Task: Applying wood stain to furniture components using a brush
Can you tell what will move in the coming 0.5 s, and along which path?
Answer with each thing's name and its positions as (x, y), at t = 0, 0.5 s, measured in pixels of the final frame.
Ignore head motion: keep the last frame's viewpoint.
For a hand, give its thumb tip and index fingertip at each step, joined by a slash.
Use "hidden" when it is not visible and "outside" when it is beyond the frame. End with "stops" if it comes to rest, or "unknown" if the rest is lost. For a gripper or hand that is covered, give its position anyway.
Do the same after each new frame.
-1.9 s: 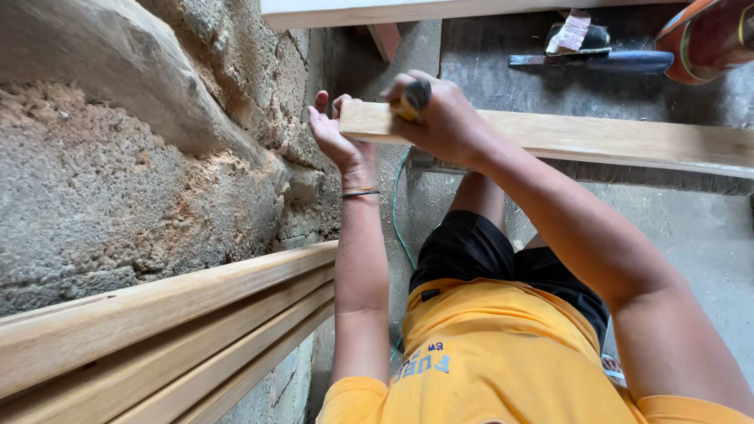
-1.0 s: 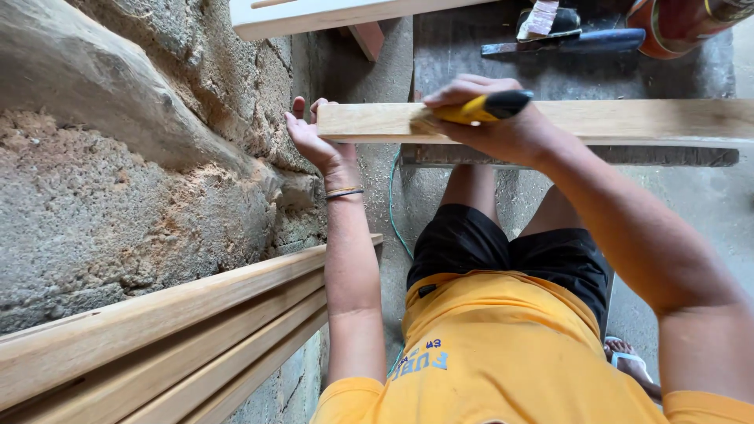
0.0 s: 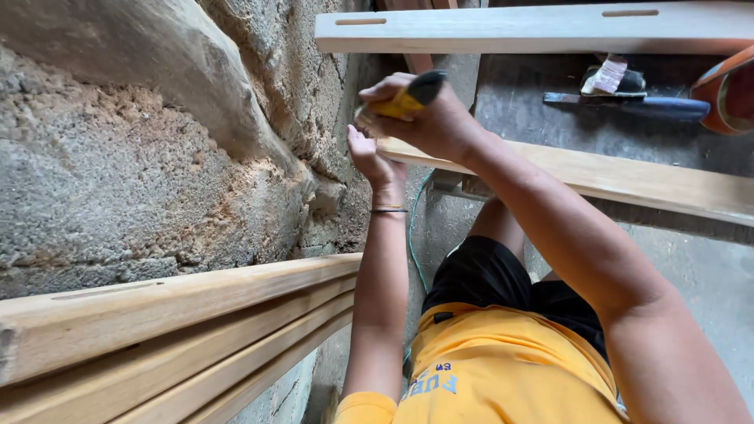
yellow-handled paintbrush: (401, 101) (449, 124)
right hand: (367, 126)/(363, 99) (435, 136)/(424, 116)

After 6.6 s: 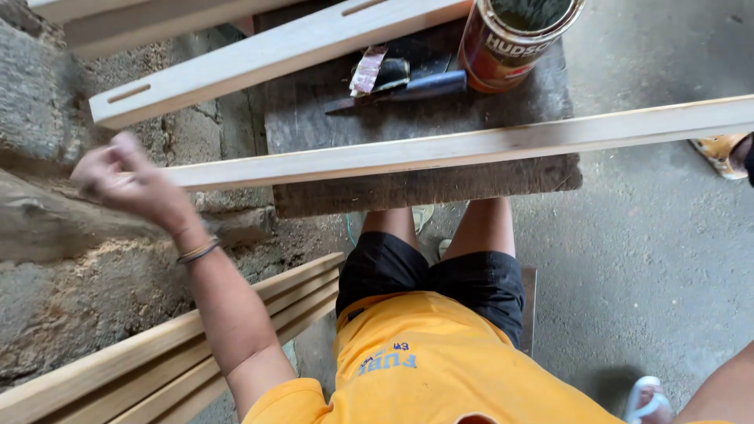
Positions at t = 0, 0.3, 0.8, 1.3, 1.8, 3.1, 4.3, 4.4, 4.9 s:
yellow-handled paintbrush: hidden outside outside (615, 9) (614, 28) (733, 13) outside outside outside
open Hudson wood stain can: (512, 35) (512, 35) (522, 32) (549, 49) (553, 55) (555, 51) (498, 30) stops
left hand: (126, 139)/(119, 150) (466, 91)/outside (545, 66)/outside (566, 104)/outside (567, 115)/outside (563, 118)/outside (534, 81)/outside (529, 99)/(508, 44) (441, 137)/(425, 103)

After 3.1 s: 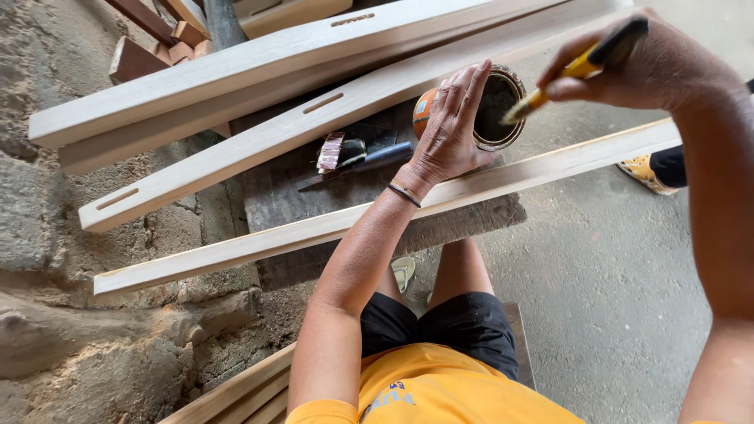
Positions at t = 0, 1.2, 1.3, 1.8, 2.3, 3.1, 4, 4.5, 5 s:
yellow-handled paintbrush: (574, 71) (715, 185) (723, 224) (710, 217) (666, 209) outside outside (749, 187) (587, 234)
open Hudson wood stain can: (476, 110) (434, 101) stops
left hand: (495, 157)/(484, 67) (463, 132)/(411, 69) (461, 145)/(435, 108) (402, 185)/(383, 160) (408, 188)/(382, 150) (423, 186)/(393, 140) (424, 186)/(393, 140) (423, 185)/(392, 140) (415, 188)/(385, 143)
right hand: (547, 93)/(542, 84) (753, 191)/(729, 185) outside/(735, 215) (705, 209)/(726, 208) (656, 202)/(672, 197) outside outside (744, 181)/outside (568, 225)/(582, 217)

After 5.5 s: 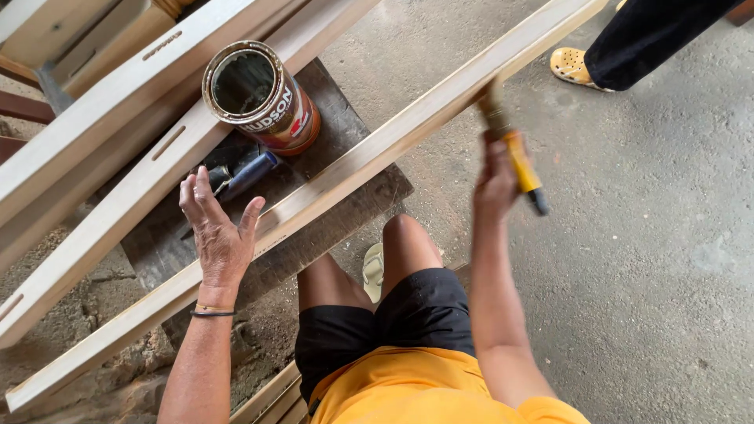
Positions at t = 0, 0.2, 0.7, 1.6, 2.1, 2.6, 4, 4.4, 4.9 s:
yellow-handled paintbrush: (510, 146) (452, 188) (527, 147) (497, 97) outside outside (400, 148) (498, 66) (547, 27)
left hand: (263, 201)/(203, 171) (263, 202)/(203, 171) (264, 203)/(205, 171) (257, 196)/(199, 164) (258, 194)/(198, 162) (257, 192)/(197, 161) (255, 191)/(190, 162) stops
right hand: (500, 140)/(513, 133) (433, 188)/(442, 174) (499, 144)/(523, 133) (481, 96)/(476, 79) outside outside (384, 156)/(376, 143) (473, 81)/(477, 59) (530, 43)/(536, 21)

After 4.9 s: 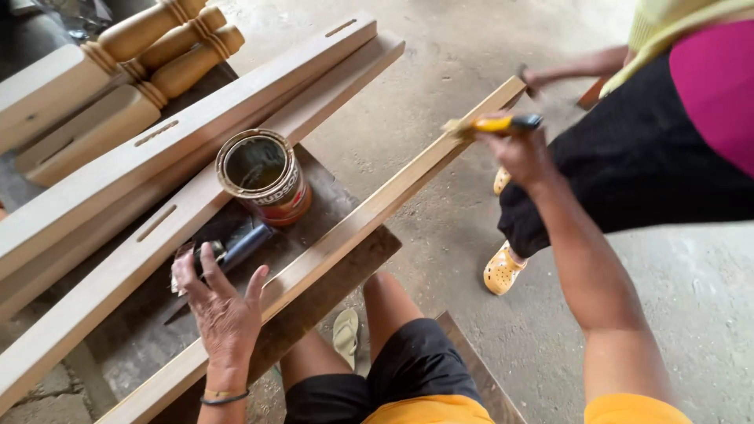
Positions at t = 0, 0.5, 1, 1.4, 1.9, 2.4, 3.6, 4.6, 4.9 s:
yellow-handled paintbrush: (492, 125) (544, 89) (370, 238) (343, 251) (336, 119) (242, 155) (345, 145) (357, 224) (370, 219)
open Hudson wood stain can: (265, 177) (265, 177) (265, 177) (265, 177) (265, 177) (269, 175) (309, 176) (278, 200) (278, 200)
left hand: (265, 270)/(207, 247) (240, 285)/(182, 262) outside outside outside (281, 198)/(188, 141) (339, 209)/(287, 155) outside outside
right hand: (481, 135)/(484, 121) (524, 94)/(531, 82) (352, 240)/(355, 236) (323, 269)/(322, 252) (316, 130)/(320, 118) (244, 168)/(250, 170) (328, 168)/(331, 168) (333, 234)/(339, 222) (351, 219)/(361, 212)

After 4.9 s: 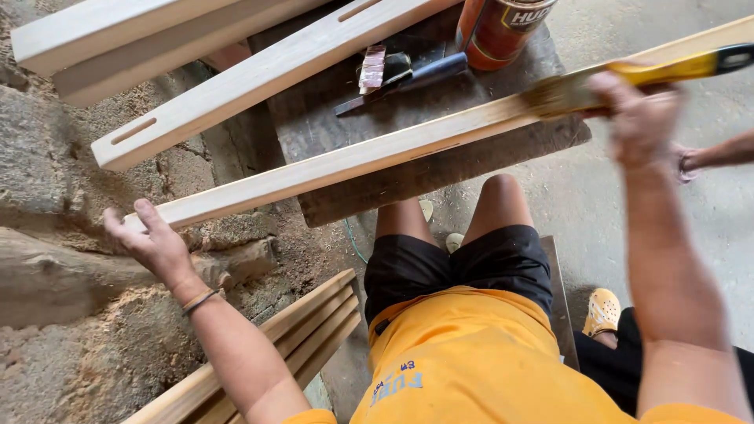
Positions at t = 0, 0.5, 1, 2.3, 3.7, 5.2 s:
yellow-handled paintbrush: (624, 80) (490, 131) (392, 153) (346, 112) (78, 203) (283, 144)
long slotted wooden rail: (474, 124) (479, 122) (489, 118) (476, 115) (450, 123) (470, 120)
left hand: (138, 203)/(106, 211) (122, 234)/(129, 222) (125, 233)/(117, 235) (116, 245)/(140, 225) (141, 244)/(143, 223) (146, 239)/(156, 220)
right hand: (601, 72)/(616, 69) (480, 127)/(488, 110) (362, 161)/(365, 140) (339, 155)/(326, 138) (87, 229)/(80, 225) (289, 183)/(274, 173)

